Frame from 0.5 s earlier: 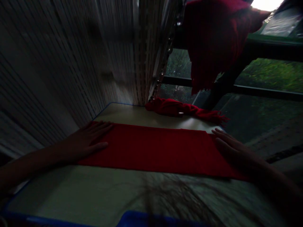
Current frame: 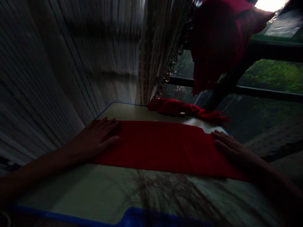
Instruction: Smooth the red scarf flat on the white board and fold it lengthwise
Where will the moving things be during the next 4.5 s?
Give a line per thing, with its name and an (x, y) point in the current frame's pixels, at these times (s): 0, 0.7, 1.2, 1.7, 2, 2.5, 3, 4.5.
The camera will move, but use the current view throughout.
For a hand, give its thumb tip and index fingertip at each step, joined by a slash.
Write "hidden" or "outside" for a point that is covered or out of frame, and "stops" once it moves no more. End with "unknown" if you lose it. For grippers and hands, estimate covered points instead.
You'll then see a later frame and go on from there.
left hand: (119, 138)/(119, 123) (101, 142)/(105, 125) (123, 142)/(123, 126) (99, 141)/(104, 125) (121, 138)/(123, 123) (122, 140)/(124, 124) (166, 113)/(165, 110) unknown
right hand: (216, 142)/(211, 134) (216, 143)/(212, 134) (216, 144)/(211, 134) (216, 144)/(211, 134) (215, 143)/(211, 134) (215, 141)/(209, 132) stops

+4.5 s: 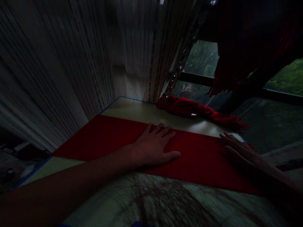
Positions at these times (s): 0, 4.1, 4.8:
right hand: (226, 150)/(219, 136) (224, 151)/(218, 138) (233, 147)/(226, 137)

